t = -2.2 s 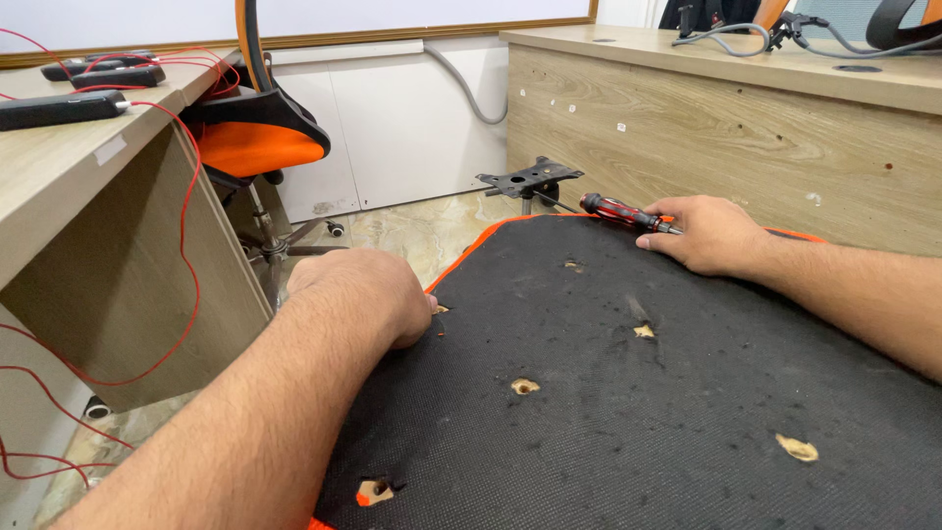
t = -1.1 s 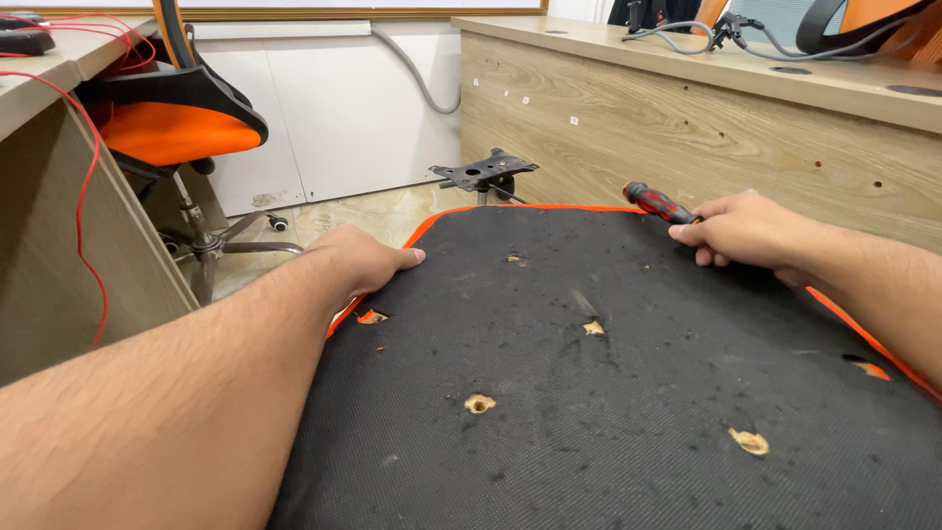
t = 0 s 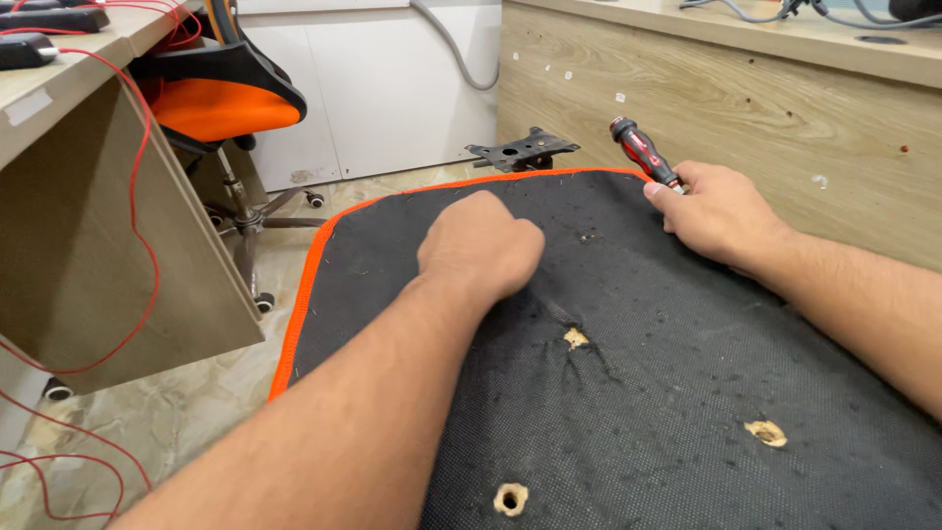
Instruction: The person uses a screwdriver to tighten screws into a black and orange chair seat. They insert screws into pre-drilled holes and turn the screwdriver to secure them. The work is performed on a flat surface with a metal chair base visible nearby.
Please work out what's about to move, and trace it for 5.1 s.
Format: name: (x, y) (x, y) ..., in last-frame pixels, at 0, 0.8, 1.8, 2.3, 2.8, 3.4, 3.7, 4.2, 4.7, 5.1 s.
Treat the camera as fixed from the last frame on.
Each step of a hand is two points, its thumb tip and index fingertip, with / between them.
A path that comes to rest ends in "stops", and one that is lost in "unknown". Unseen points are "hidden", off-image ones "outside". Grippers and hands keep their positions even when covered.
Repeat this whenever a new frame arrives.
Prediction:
black chair seat with orange trim: (577, 350) (579, 352) (553, 349) stops
red and black screwdriver: (652, 162) (674, 153) (641, 157) (627, 135) (649, 123) (663, 118) (690, 120) (694, 106) (675, 101) (672, 105)
small metal screw: hidden hidden hidden (536, 238) hidden hidden hidden (591, 218) stops
left hand: (512, 226)/(495, 224) (559, 241)/(549, 209) (534, 259)/(531, 230) (544, 253)/(536, 217) (547, 227)/(551, 202) (554, 213)/(553, 187) (578, 209)/(578, 182) (575, 219)/(586, 190) (577, 221)/(584, 193) (575, 226)/(589, 202)
right hand: (650, 192)/(666, 206) (671, 189)/(676, 203) (635, 171)/(626, 194) (600, 148)/(601, 165) (616, 145)/(615, 145) (631, 131)/(631, 137) (656, 124)/(652, 142) (663, 112)/(658, 121) (636, 122)/(636, 119) (635, 126)/(635, 124)

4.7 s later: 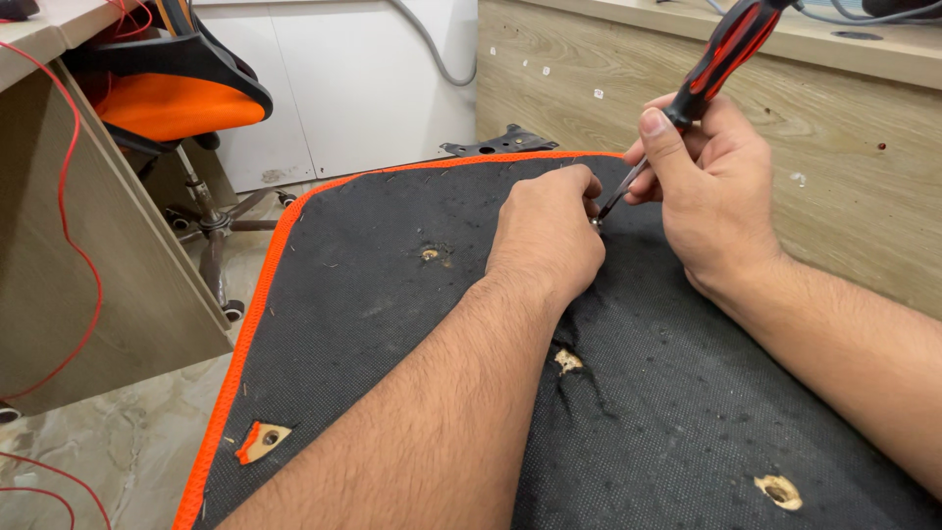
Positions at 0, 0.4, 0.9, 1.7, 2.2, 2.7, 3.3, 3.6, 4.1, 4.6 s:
red and black screwdriver: (695, 94) (691, 99) (639, 99) (657, 109) (655, 109) (660, 110) (657, 109) (654, 113) (667, 116) (742, 104)
left hand: (585, 224)/(593, 194) (584, 229)/(599, 203) (586, 230)/(593, 211) (585, 230)/(595, 204) (596, 231)/(597, 204) (607, 235)/(598, 209) (608, 236)/(601, 207) (608, 235)/(598, 210) (585, 233)/(594, 207) (582, 230)/(592, 185)
right hand: (651, 117)/(650, 115) (650, 122)/(649, 119) (618, 159)/(612, 155) (619, 164)/(610, 168) (612, 170)/(607, 177) (612, 178)/(610, 186) (612, 176)/(612, 188) (614, 184)/(625, 189) (610, 177)/(616, 195) (648, 140)/(642, 164)

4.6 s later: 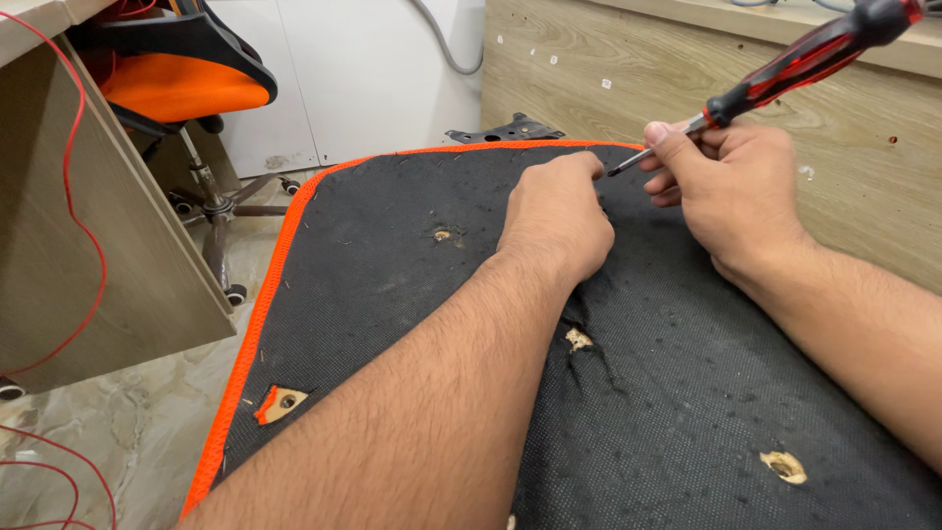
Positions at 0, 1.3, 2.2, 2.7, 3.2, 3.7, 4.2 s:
red and black screwdriver: (751, 93) (723, 96) (669, 97) (660, 89) (664, 88) (668, 88) (656, 96)
left hand: (586, 218)/(597, 173) (598, 226)/(594, 213) (595, 231)/(594, 225) (592, 235)/(587, 207) (612, 224)/(599, 214) (613, 208)/(606, 210) (610, 214)/(602, 212)
right hand: (654, 128)/(648, 152) (658, 133)/(651, 164) (612, 160)/(609, 176) (624, 152)/(612, 164) (625, 143)/(621, 161) (633, 140)/(618, 145) (617, 149)/(612, 161)

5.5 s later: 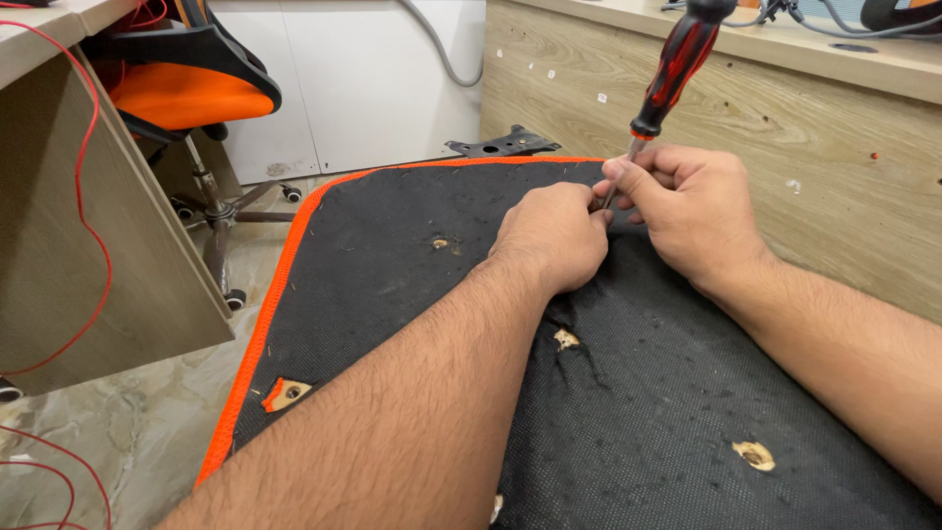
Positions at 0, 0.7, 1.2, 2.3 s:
left hand: (607, 214)/(597, 216) (607, 215)/(594, 222) (603, 227)/(596, 219) (597, 231)/(590, 228)

